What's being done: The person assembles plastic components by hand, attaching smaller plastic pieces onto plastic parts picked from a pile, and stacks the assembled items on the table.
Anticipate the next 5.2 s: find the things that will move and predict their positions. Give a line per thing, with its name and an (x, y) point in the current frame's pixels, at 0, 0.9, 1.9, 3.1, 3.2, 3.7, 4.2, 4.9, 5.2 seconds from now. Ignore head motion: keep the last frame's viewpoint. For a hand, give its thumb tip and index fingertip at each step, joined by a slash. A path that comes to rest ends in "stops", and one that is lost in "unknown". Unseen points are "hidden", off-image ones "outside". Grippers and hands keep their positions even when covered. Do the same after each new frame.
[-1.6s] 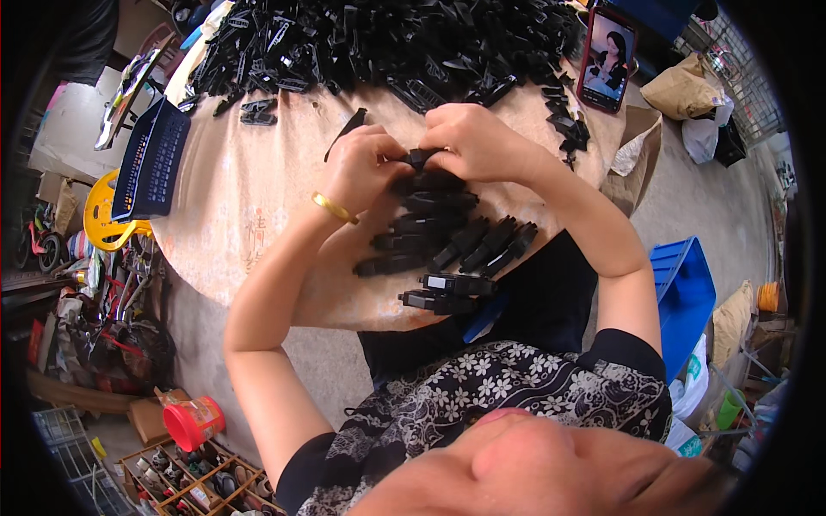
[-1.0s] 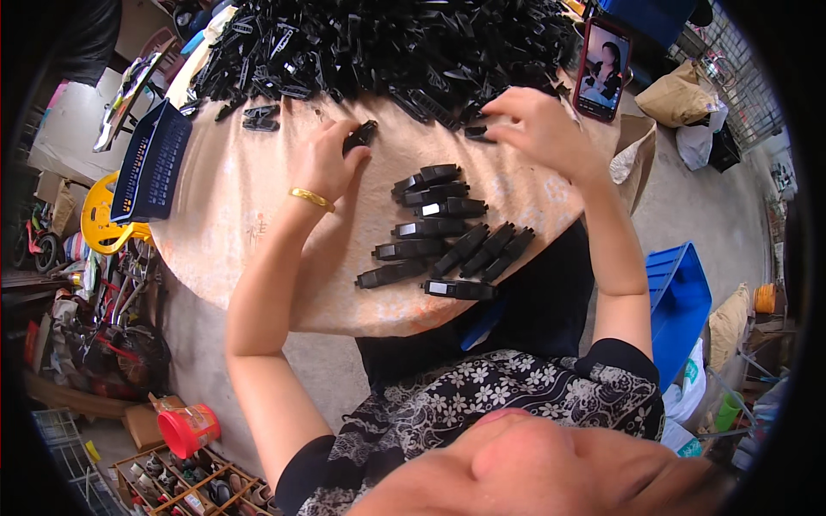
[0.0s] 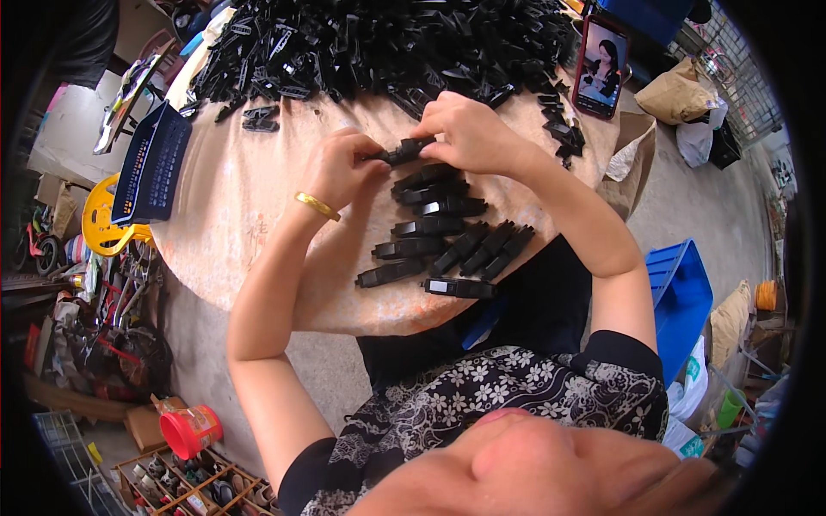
left hand: (380, 166)/(375, 153) (395, 178)/(389, 163) (476, 331)/(510, 272) (493, 316)/(506, 293) (486, 291)/(507, 264) (279, 54)/(266, 59) (285, 33)/(272, 36) (320, 25)/(307, 32) (321, 27)/(307, 36)
right hand: (426, 154)/(418, 138) (421, 169)/(423, 155) (516, 320)/(515, 266) (489, 82)/(509, 50) (499, 67)/(525, 40) (448, 72)/(460, 35) (389, 52)/(414, 30) (388, 48)/(402, 27) (380, 38)/(401, 40)

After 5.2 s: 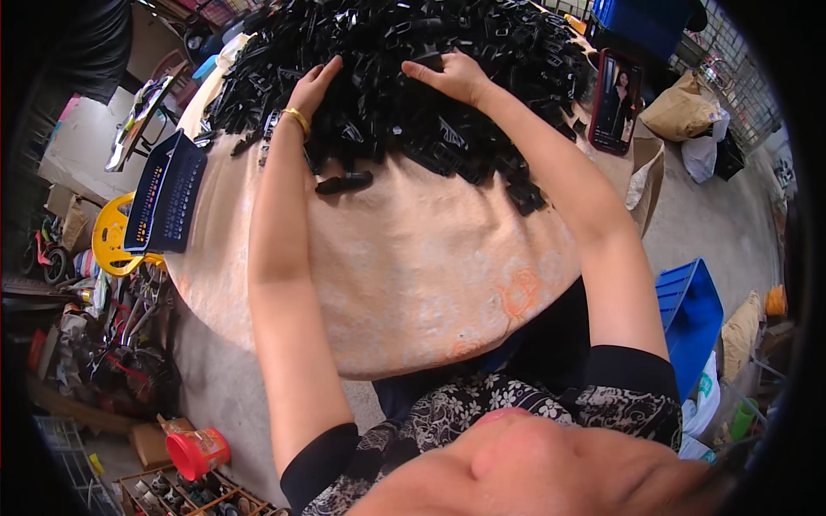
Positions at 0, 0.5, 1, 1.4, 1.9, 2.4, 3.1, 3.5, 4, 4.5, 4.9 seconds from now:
small black plastic clip: hidden hidden hidden hidden hidden hidden (525, 200) (511, 232) (501, 237) (490, 243) (503, 236)
left hand: (339, 58)/(323, 66) (346, 80)/(348, 88) (337, 108)/(328, 112) (380, 116)/(340, 77) (422, 288)/(444, 222) (413, 201)/(418, 152) (434, 199)/(448, 165) (450, 212)/(456, 195) (439, 210)/(453, 188) (425, 223)/(442, 200) (420, 206)/(428, 186)
right hand: (400, 74)/(419, 74) (382, 102)/(392, 98) (369, 116)/(378, 118) (415, 94)/(419, 77) (517, 203)/(527, 157) (542, 166)/(540, 151) (530, 210)/(524, 187) (511, 244)/(513, 211) (499, 262)/(488, 251) (489, 256)/(489, 231) (501, 251)/(502, 228)

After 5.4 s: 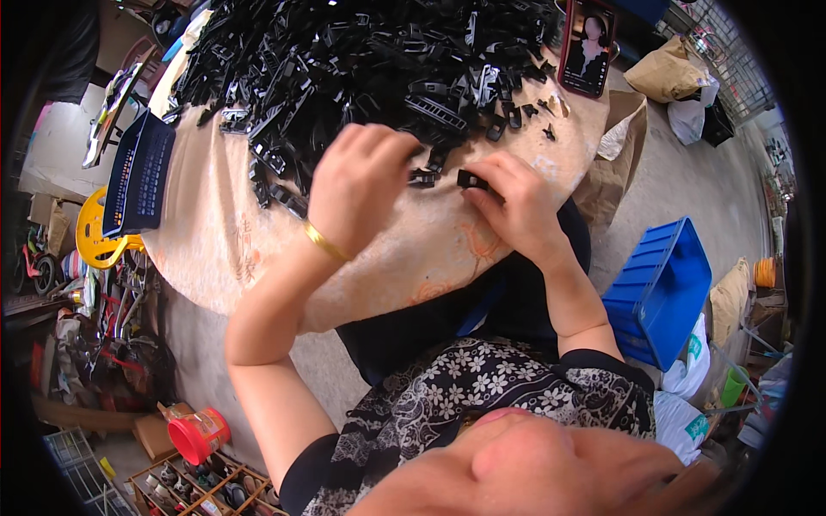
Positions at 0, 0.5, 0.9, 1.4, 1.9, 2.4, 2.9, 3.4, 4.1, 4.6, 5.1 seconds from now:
long black plastic part: hidden (442, 224) (437, 238) (437, 217) (442, 223) (437, 264) stops
small black plastic clip: (471, 179) (502, 193) (503, 204) (471, 213) hidden hidden hidden hidden hidden hidden hidden
long black plastic part: hidden hidden hidden hidden hidden hidden (446, 213) (436, 211) (438, 231) (439, 247) (439, 247)
small black plastic clip: hidden hidden hidden hidden hidden (406, 179) (489, 197) (467, 206) hidden hidden hidden
long black plastic part: hidden hidden hidden hidden hidden hidden hidden hidden hidden (304, 109) (406, 169)
left hand: (404, 169)/(410, 146) (426, 236)/(444, 201) (439, 245)/(454, 227) (426, 222)/(427, 193) (436, 231)/(429, 214) (371, 146)/(340, 136) (443, 235)/(448, 202) (422, 222)/(416, 208) (306, 108)/(291, 113) (317, 114)/(300, 93) (404, 181)/(396, 147)
right hand: (471, 194)/(471, 171) (497, 207)/(502, 181) (501, 217)/(503, 190) (481, 227)/(475, 202) (463, 239)/(460, 215) (428, 186)/(401, 169) (499, 210)/(492, 186) (483, 215)/(476, 194) (402, 256)/(384, 223) (365, 209)/(354, 203) (431, 164)/(411, 149)

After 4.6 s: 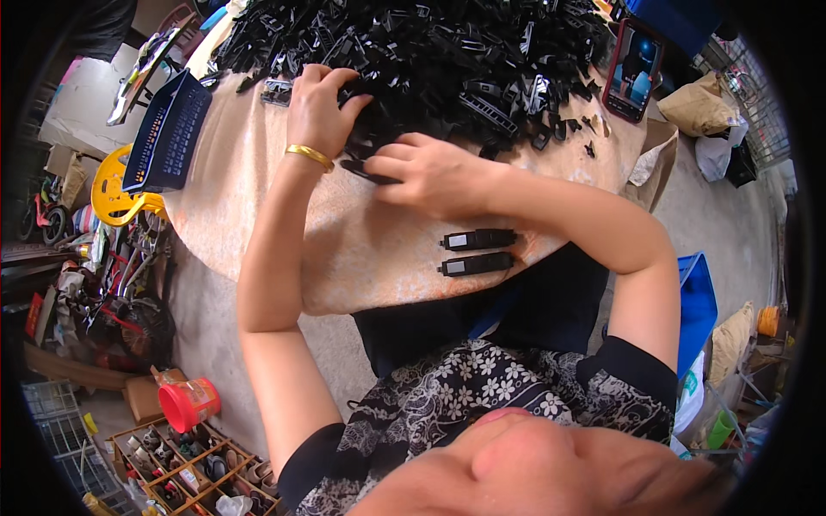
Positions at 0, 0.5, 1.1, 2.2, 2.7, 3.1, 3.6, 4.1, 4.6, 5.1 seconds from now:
long black plastic part: (354, 89) (458, 163) (472, 208) (486, 209) (481, 207) (491, 214) (492, 234) stops
small black plastic clip: hidden hidden (511, 168) (514, 211) (515, 208) hidden hidden hidden hidden hidden
long black plastic part: hidden hidden (456, 146) (456, 146) (456, 146) (456, 146) (465, 150) (477, 180) (487, 197) (492, 207)
small black plastic clip: hidden hidden hidden (499, 181) (499, 181) (499, 181) (495, 183) (518, 186) (513, 188) hidden
left hand: (365, 97)/(350, 73) (447, 175)/(445, 141) (453, 218)/(450, 198) (470, 219)/(478, 196) (455, 214)/(461, 197) (468, 227)/(468, 210) (439, 161)/(449, 131) (460, 198)/(459, 175) (464, 203)/(465, 187) (473, 216)/(472, 203)
right hand: (403, 198)/(392, 190) (474, 163)/(457, 145) (524, 186)/(514, 168) (516, 225)/(516, 205) (527, 221)/(518, 194) (509, 230)/(503, 208) (511, 199)/(502, 171) (527, 188)/(524, 175) (520, 201)/(520, 177) (508, 218)/(506, 203)

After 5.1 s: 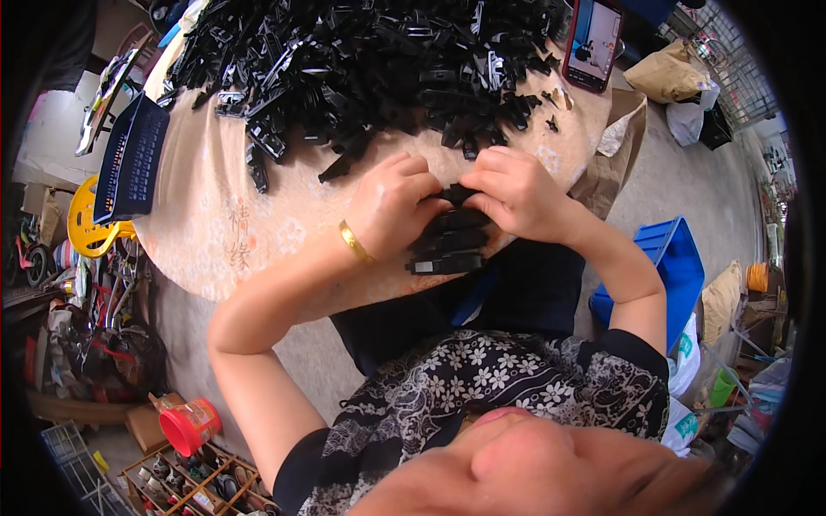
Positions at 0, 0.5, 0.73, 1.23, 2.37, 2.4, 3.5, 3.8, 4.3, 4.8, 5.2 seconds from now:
long black plastic part: (445, 263) (445, 263) (445, 263) (445, 263) (445, 263) (445, 263) (445, 263) (453, 290) hidden hidden hidden
long black plastic part: (449, 241) (449, 241) (449, 241) (449, 241) (449, 241) (449, 241) (449, 241) (458, 271) hidden hidden hidden
long black plastic part: (454, 221) (454, 221) (454, 221) (454, 221) (454, 221) (454, 221) (454, 221) (457, 251) stops
long black plastic part: (454, 195) (457, 204) (457, 204) (457, 204) (457, 204) (457, 204) (457, 204) (454, 231) stops
long black plastic part: hidden hidden (395, 160) (418, 154) hidden hidden hidden hidden hidden hidden hidden
long black plastic part: hidden hidden hidden hidden hidden hidden (431, 172) (412, 188) (438, 185) stops
left hand: (440, 205)/(436, 192) (365, 165)/(339, 150) (385, 179)/(378, 160) (425, 164)/(417, 115) (434, 207)/(433, 188) (436, 209)/(434, 190) (428, 185)/(430, 171) (413, 169)/(413, 150) (418, 190)/(420, 170) (416, 196)/(419, 176) (426, 198)/(422, 183)
right hand: (475, 203)/(471, 189) (457, 161)/(474, 141) (468, 159)/(472, 143) (485, 190)/(475, 170) (471, 134)/(475, 114) (474, 111)/(479, 91) (500, 167)/(478, 143) (471, 217)/(452, 203) (484, 165)/(476, 147) (485, 175)/(484, 153) (459, 191)/(457, 177)

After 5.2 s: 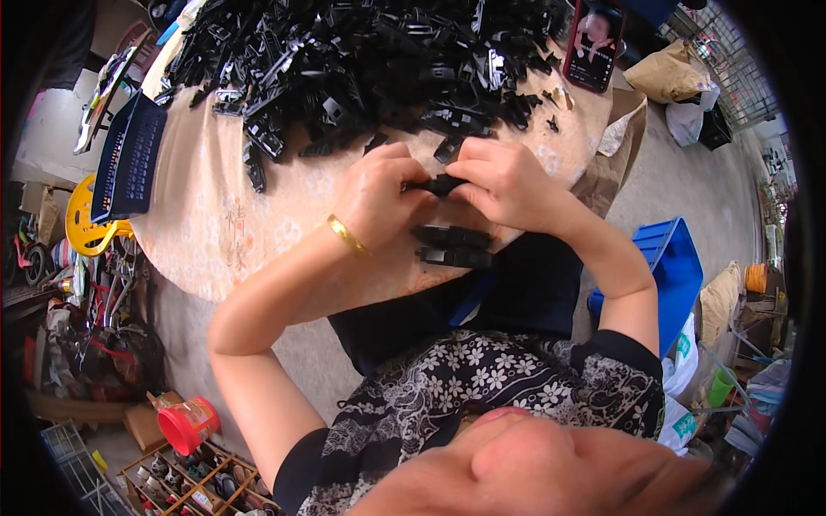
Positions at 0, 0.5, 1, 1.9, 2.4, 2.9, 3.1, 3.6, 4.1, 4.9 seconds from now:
long black plastic part: (439, 186) (463, 216) stops
long black plastic part: hidden (452, 121) (403, 133) (439, 177) (447, 180) (438, 215) hidden hidden hidden hidden
small black plastic clip: hidden hidden hidden (478, 166) (462, 178) hidden hidden hidden hidden hidden
long black plastic part: hidden hidden hidden hidden hidden (458, 111) (466, 105) (435, 180) (438, 175) (437, 174)
small black plastic clip: hidden hidden hidden (457, 130) (457, 130) (457, 130) (457, 130) (450, 128) (466, 161) (461, 164)
left hand: (426, 198)/(421, 183) (440, 210)/(439, 188) (410, 162)/(402, 103) (420, 187)/(418, 171) (431, 191)/(424, 175) (445, 220)/(442, 202) (428, 164)/(421, 123) (422, 189)/(414, 173) (427, 186)/(425, 170) (423, 188)/(416, 169)
right hand: (459, 191)/(456, 177) (469, 132)/(467, 114) (416, 164)/(421, 146) (486, 177)/(477, 156) (475, 190)/(465, 173) (483, 118)/(488, 108) (485, 119)/(491, 107) (453, 142)/(450, 120) (466, 153)/(447, 139) (467, 177)/(462, 157)

